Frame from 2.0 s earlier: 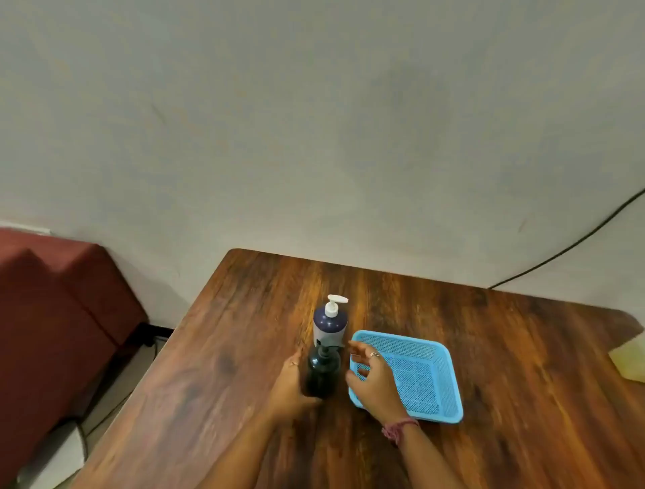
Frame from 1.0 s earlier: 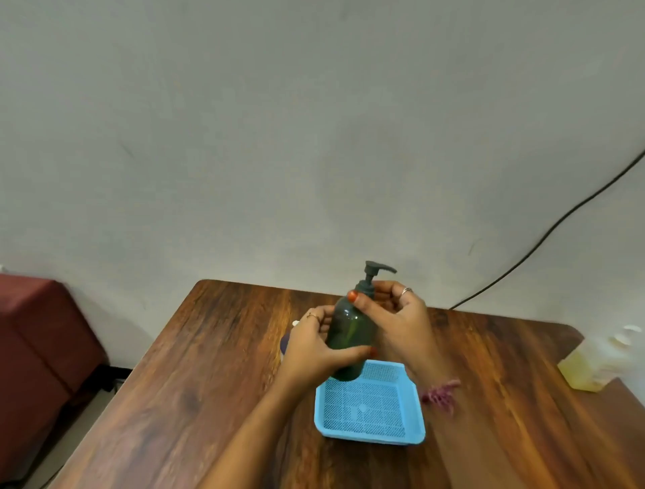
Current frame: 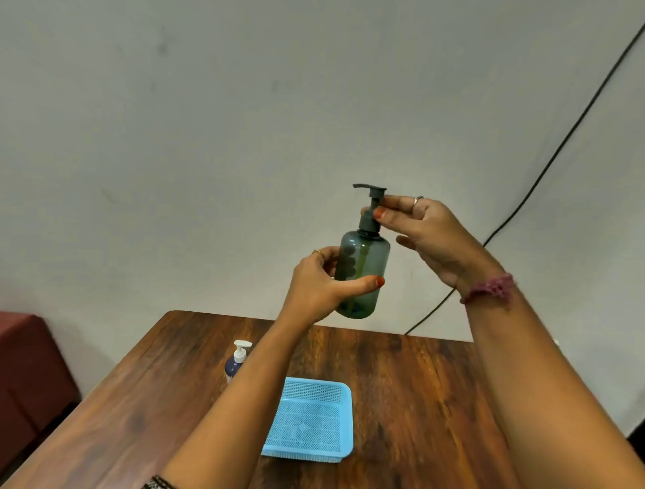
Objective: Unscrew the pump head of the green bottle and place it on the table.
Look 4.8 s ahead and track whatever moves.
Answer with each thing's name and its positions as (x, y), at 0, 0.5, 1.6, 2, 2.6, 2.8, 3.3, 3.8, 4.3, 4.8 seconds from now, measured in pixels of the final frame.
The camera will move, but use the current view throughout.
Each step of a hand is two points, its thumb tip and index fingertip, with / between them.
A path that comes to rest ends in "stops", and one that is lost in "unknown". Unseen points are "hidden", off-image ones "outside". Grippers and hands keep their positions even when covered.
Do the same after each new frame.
green translucent bottle: (361, 272) (369, 270) (371, 269) (370, 273) (371, 284) (363, 297) (333, 325) (300, 342) (270, 452) outside
dark pump head with yellow tube: (372, 214) (381, 210) (382, 213) (380, 218) (389, 226) (401, 222) (404, 225) (399, 262) (353, 465) outside
left hand: (379, 277)/(350, 248) (387, 273)/(357, 244) (389, 273)/(359, 244) (387, 277)/(355, 247) (391, 291)/(357, 258) (380, 309)/(349, 273) (347, 338)/(321, 300) (313, 361)/(296, 322) (281, 488)/(269, 440) outside/(280, 485)
right hand: (372, 212)/(368, 202) (366, 215)/(386, 195) (389, 208)/(397, 191) (389, 209)/(397, 194) (372, 232)/(395, 214) (386, 224)/(409, 208) (390, 222)/(412, 210) (389, 261)/(404, 253) (349, 473)/(364, 465) outside

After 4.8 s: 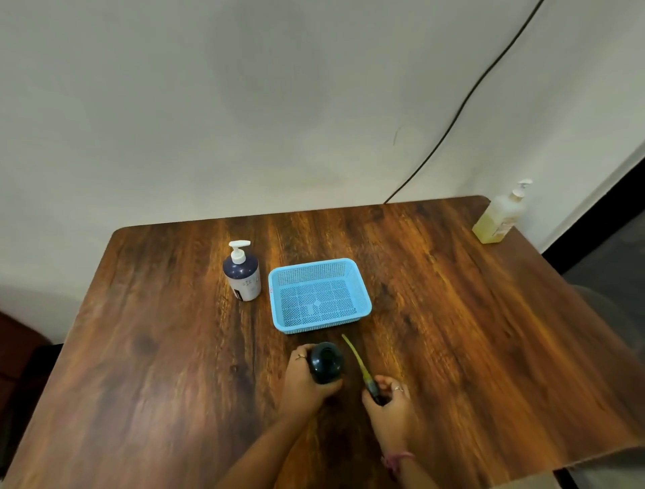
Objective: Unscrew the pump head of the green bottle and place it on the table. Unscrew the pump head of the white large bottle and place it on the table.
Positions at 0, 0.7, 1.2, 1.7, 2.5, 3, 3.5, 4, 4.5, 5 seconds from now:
dark pump head with yellow tube: (370, 383) (352, 367) stops
large white bottle: (498, 219) (498, 219) (498, 219) (498, 219) (497, 218) (475, 203) (417, 198) (373, 203) (360, 192) (351, 194)
white pump head with tube: (519, 191) (519, 191) (519, 191) (519, 191) (507, 193) (486, 158) (444, 127) (393, 127) (379, 108) (361, 107)
left hand: (344, 385)/(322, 350) (341, 321)/(314, 295) (465, 257)/(430, 229) (527, 223)/(492, 197) (515, 220)/(488, 203) (491, 205)/(460, 185) (440, 195)/(400, 169) (394, 198)/(352, 170) (380, 182)/(334, 156) (374, 184)/(324, 159)
right hand: (362, 391)/(372, 380) (395, 341)/(402, 335) (520, 243)/(527, 237) (535, 190)/(543, 187) (504, 195)/(507, 191) (486, 168)/(485, 161) (441, 137)/(436, 122) (379, 137)/(392, 118) (357, 118)/(376, 98) (357, 115)/(364, 93)

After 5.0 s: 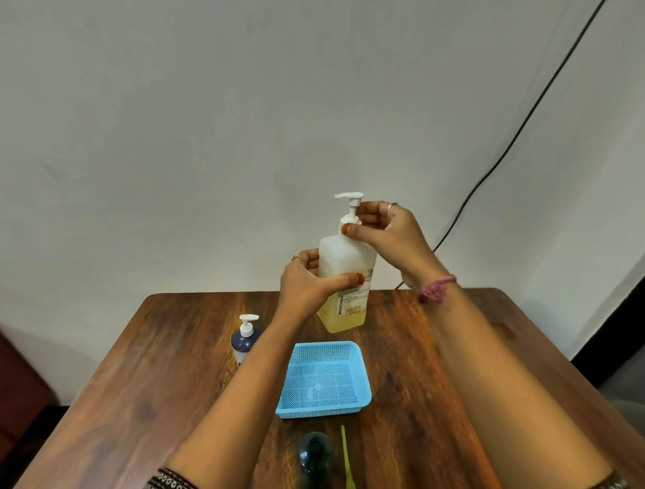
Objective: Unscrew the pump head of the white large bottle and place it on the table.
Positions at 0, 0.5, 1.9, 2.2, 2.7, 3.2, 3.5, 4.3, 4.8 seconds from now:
large white bottle: (345, 282) (344, 282) (341, 294) (334, 300) (337, 307) (346, 317) (373, 351) (409, 438) (407, 442)
white pump head with tube: (351, 216) (353, 215) (379, 187) (403, 175) (414, 177) (460, 186) (483, 286) outside (450, 479)
left hand: (361, 276)/(324, 251) (358, 277)/(323, 250) (354, 294)/(320, 264) (349, 302)/(317, 271) (351, 309)/(319, 277) (360, 320)/(327, 287) (386, 358)/(355, 321) (418, 461)/(386, 414) (397, 459)/(361, 381)
right hand: (344, 223)/(353, 206) (342, 214)/(357, 192) (375, 182)/(397, 161) (401, 164)/(426, 144) (410, 166)/(435, 146) (462, 171)/(490, 160) (483, 284)/(523, 278) outside/(455, 485) (421, 468)/(452, 439)

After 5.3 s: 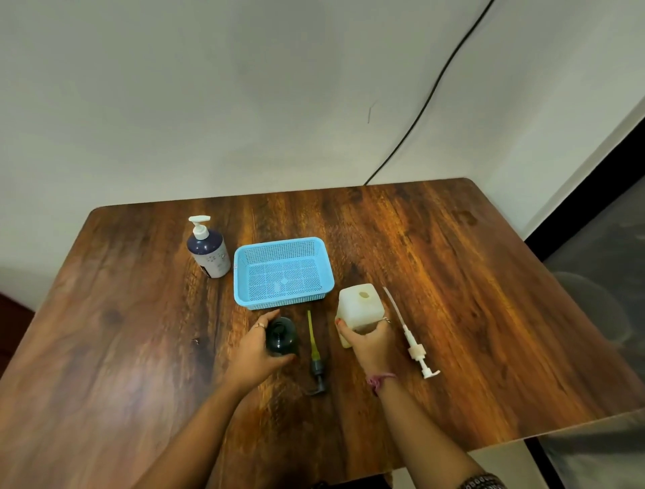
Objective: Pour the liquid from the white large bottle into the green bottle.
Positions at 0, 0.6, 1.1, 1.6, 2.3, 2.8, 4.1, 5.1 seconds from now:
green translucent bottle: (281, 338) (308, 235) (352, 100) (368, 57) (379, 36) (369, 40) stops
large white bottle: (360, 313) (381, 235) (412, 105) (448, 12) outside outside outside outside
left hand: (296, 356)/(277, 310) (329, 246)/(306, 206) (380, 101)/(343, 53) (401, 53)/(359, 6) (416, 32)/outside (406, 37)/outside (397, 35)/outside (402, 35)/outside
right hand: (339, 325)/(371, 303) (358, 241)/(388, 224) (380, 114)/(413, 88) (409, 53)/outside (433, 19)/outside (433, 13)/outside (436, 9)/outside (444, 1)/outside

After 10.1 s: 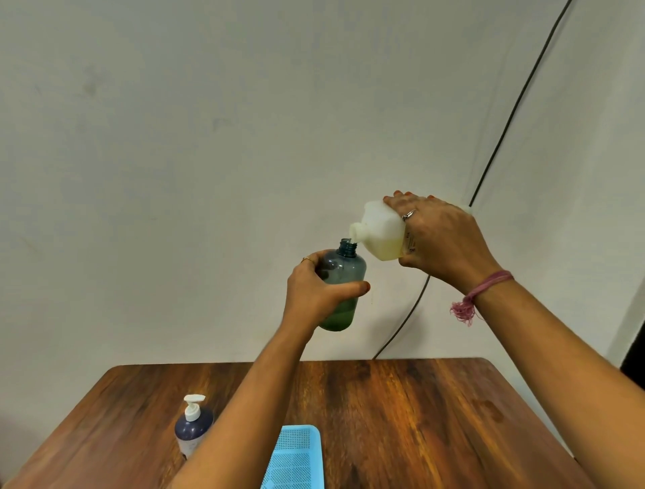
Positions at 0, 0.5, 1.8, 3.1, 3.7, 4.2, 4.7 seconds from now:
green translucent bottle: (340, 286) (340, 288) (343, 290) (343, 290) (342, 291) (333, 308) (282, 418)
large white bottle: (388, 230) (389, 230) (389, 231) (390, 231) (391, 236) (399, 272) (378, 393)
left hand: (368, 285)/(334, 251) (368, 286)/(334, 252) (370, 287)/(337, 254) (371, 288)/(337, 255) (369, 289)/(337, 255) (361, 308)/(328, 273) (302, 434)/(279, 380)
right hand: (404, 260)/(396, 201) (406, 259)/(396, 201) (407, 259)/(395, 202) (411, 260)/(396, 204) (406, 265)/(398, 209) (385, 292)/(403, 248) (357, 401)/(387, 368)

